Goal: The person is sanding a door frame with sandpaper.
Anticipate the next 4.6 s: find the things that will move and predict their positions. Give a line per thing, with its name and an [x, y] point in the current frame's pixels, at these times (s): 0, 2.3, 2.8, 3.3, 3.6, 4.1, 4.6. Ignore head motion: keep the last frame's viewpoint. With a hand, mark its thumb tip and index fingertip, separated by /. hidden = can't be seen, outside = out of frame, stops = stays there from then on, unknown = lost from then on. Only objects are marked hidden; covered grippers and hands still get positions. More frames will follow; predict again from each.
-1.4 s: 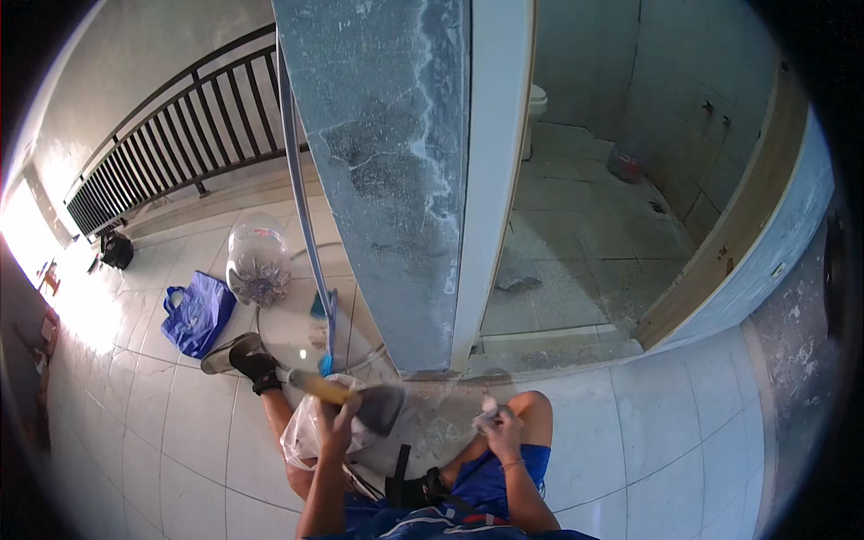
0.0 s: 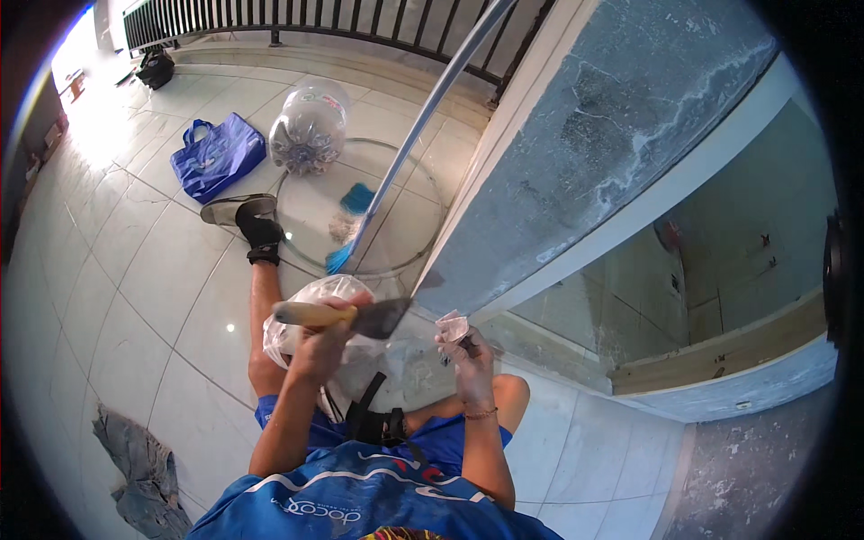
yellow-handled putty knife: [348, 317] outside [498, 102] [462, 100] [478, 128] [478, 109] [487, 99]
folded piece of sandpaper: [452, 331] hidden [642, 118] [648, 143] [639, 155] [652, 137] [664, 121]
left hand: [344, 325]/[343, 301] [530, 3]/outside [503, 101]/[499, 67] [458, 107]/[455, 78] [484, 131]/[472, 102] [486, 114]/[475, 84] [503, 106]/[489, 76]

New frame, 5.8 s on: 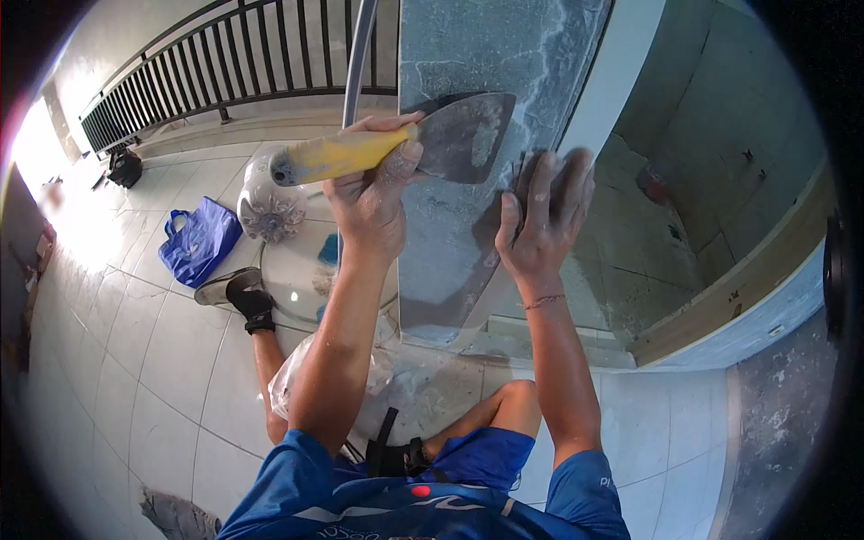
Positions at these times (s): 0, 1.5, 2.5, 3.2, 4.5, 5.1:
yellow-handled putty knife: [402, 143] [393, 126] [373, 137] [389, 137] [398, 114] [402, 131]
folded piece of sandpaper: [547, 178] [577, 81] hidden [562, 146] [575, 103] [558, 127]
left hand: [414, 145]/[394, 119] [405, 128]/[384, 102] [385, 138]/[365, 116] [403, 142]/[381, 117] [411, 122]/[388, 96] [412, 135]/[391, 111]
right hand: [511, 183]/[545, 140] [544, 105]/[580, 54] unknown

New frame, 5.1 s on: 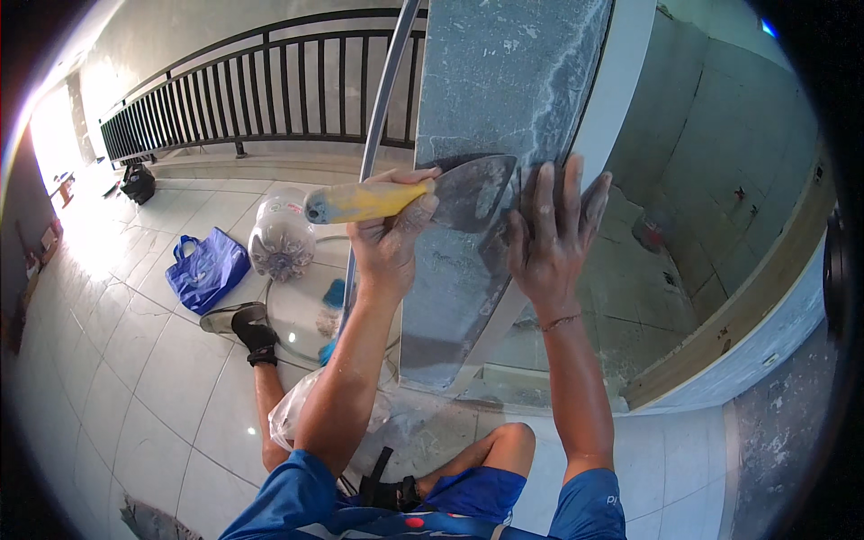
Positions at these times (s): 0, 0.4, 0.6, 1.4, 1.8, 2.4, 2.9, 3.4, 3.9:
yellow-handled putty knife: [419, 193] [420, 180] [398, 192] [422, 184] [413, 178] [421, 181] [452, 177] [456, 119] [450, 116]
folded piece of sandpaper: [551, 192] [556, 170] [549, 208] [555, 201] [554, 177] [543, 220] [540, 234] [554, 219] [554, 239]
left hand: [427, 197]/[410, 175] [430, 186]/[414, 163] [412, 190]/[396, 168] [435, 188]/[422, 163] [428, 181]/[412, 159] [435, 186]/[419, 160] [467, 183]/[448, 153] [465, 121]/[449, 95] [461, 86]/[446, 77]
right hand: [525, 210]/[552, 165] [531, 199]/[555, 153] [528, 225]/[548, 182] [526, 219]/[552, 177] [522, 199]/[551, 156] [514, 229]/[544, 190] [524, 243]/[558, 211] [535, 228]/[574, 212] [535, 238]/[565, 219]

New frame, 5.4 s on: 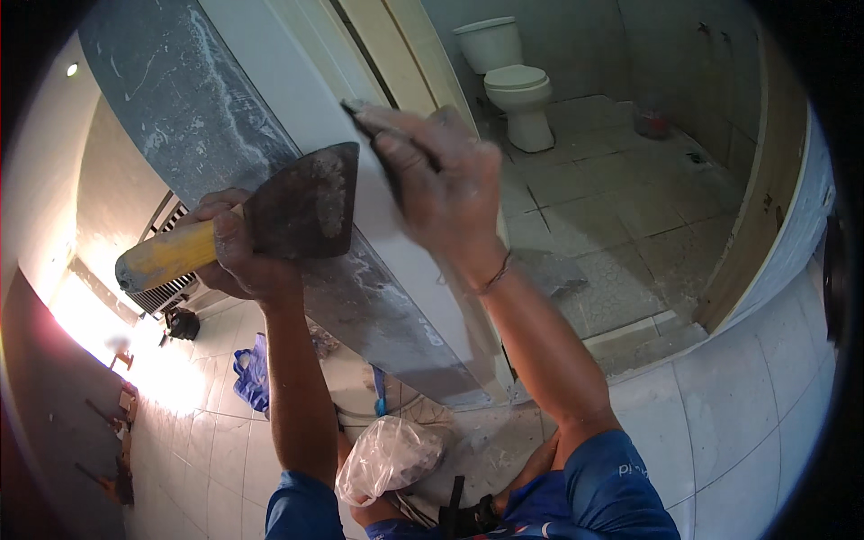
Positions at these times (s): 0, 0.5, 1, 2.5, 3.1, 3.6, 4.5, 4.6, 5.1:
yellow-handled putty knife: [246, 224] [252, 228] [251, 226] [252, 237] [246, 237] [242, 240] [242, 242] [245, 243] [251, 243]
folded piece of sandpaper: [378, 146] [425, 249] [419, 236] [387, 180] [399, 233] [387, 215] [418, 254] [452, 290] [392, 162]
left hand: [225, 213]/[213, 206] [234, 218]/[224, 214] [232, 221]/[224, 215] [230, 229]/[223, 223] [229, 231]/[225, 225] [228, 234]/[221, 227] [225, 234]/[219, 226] [229, 231]/[221, 223] [236, 230]/[228, 223]
right hand: [393, 157]/[379, 129] [407, 282]/[425, 217] [392, 280]/[419, 207] [360, 253]/[385, 150] [375, 295]/[398, 188] [350, 290]/[382, 170] [389, 286]/[415, 215] [438, 307]/[447, 270] [398, 195]/[405, 131]

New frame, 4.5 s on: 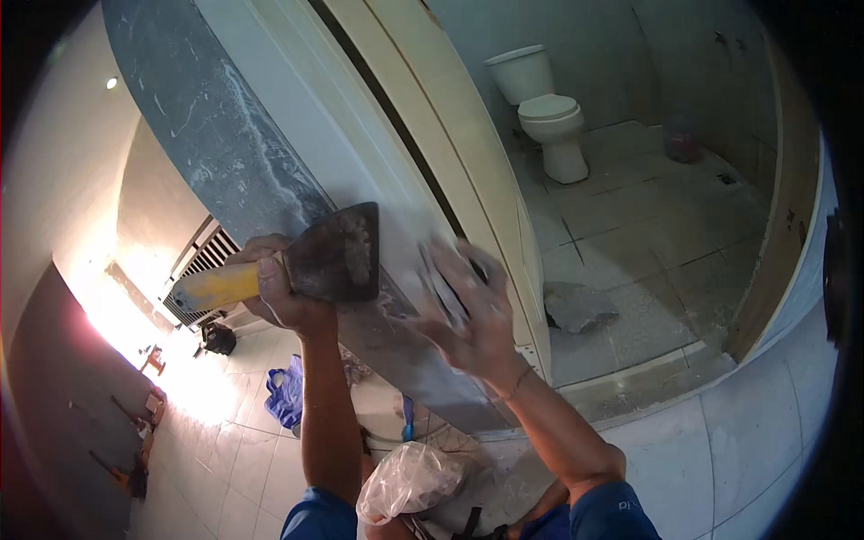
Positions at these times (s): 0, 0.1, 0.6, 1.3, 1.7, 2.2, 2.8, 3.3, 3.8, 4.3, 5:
yellow-handled putty knife: [283, 267] [286, 269] [292, 269] [296, 272] [293, 275] [297, 272] [302, 274] [290, 253] [317, 307] [363, 328] [427, 458]
folded piece of sandpaper: [443, 286] [476, 321] [418, 203] [413, 142] [456, 240] [437, 217] [402, 192] [518, 346] [476, 362] [473, 345] [517, 471]
left hand: [268, 259]/[263, 252] [272, 257]/[265, 250] [279, 257]/[271, 250] [287, 261]/[276, 251] [285, 263]/[272, 250] [285, 263]/[275, 250] [276, 264]/[268, 257] [265, 240]/[268, 233] [288, 295]/[292, 275] [352, 314]/[336, 297] [438, 456]/[433, 453]
right hand: [415, 315]/[440, 251] [463, 336]/[472, 302] [423, 233]/[429, 174] [398, 149]/[417, 140] [447, 233]/[453, 221] [445, 226]/[440, 198] [423, 209]/[413, 181] [520, 358]/[520, 337] [488, 363]/[495, 351] [475, 355]/[483, 350] [526, 459]/[520, 465]

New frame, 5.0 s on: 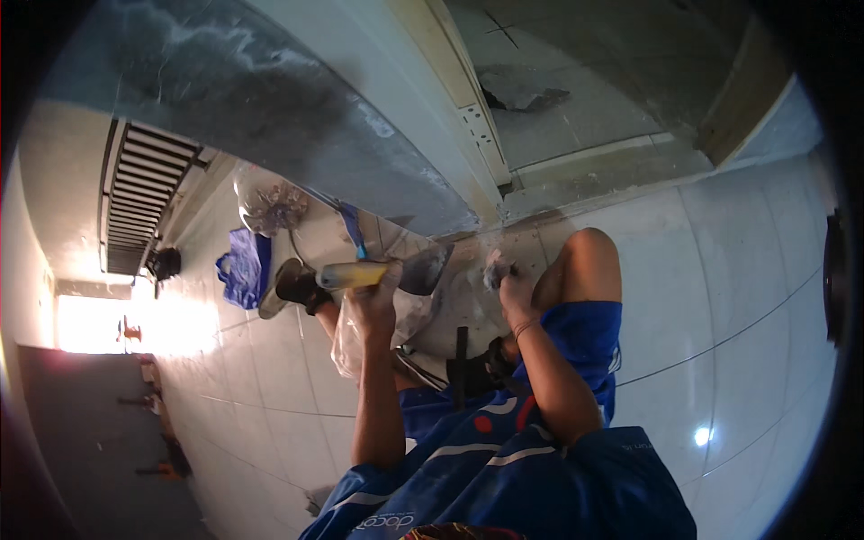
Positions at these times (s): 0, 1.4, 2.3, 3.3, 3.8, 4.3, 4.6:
yellow-handled putty knife: [387, 274] [507, 304] [510, 238] [499, 214] [509, 216] stops
folded piece of sandpaper: [495, 273] [535, 286] hidden hidden hidden hidden hidden
left hand: [400, 268]/[393, 266] [507, 329]/[513, 312] [497, 226]/[496, 217] [484, 198]/[487, 205] [495, 200]/[497, 202] stops
right hand: [503, 257]/[497, 266] [536, 271]/[533, 271] [504, 222]/[503, 216] [493, 195]/[498, 193] [505, 194]/[511, 192] stops

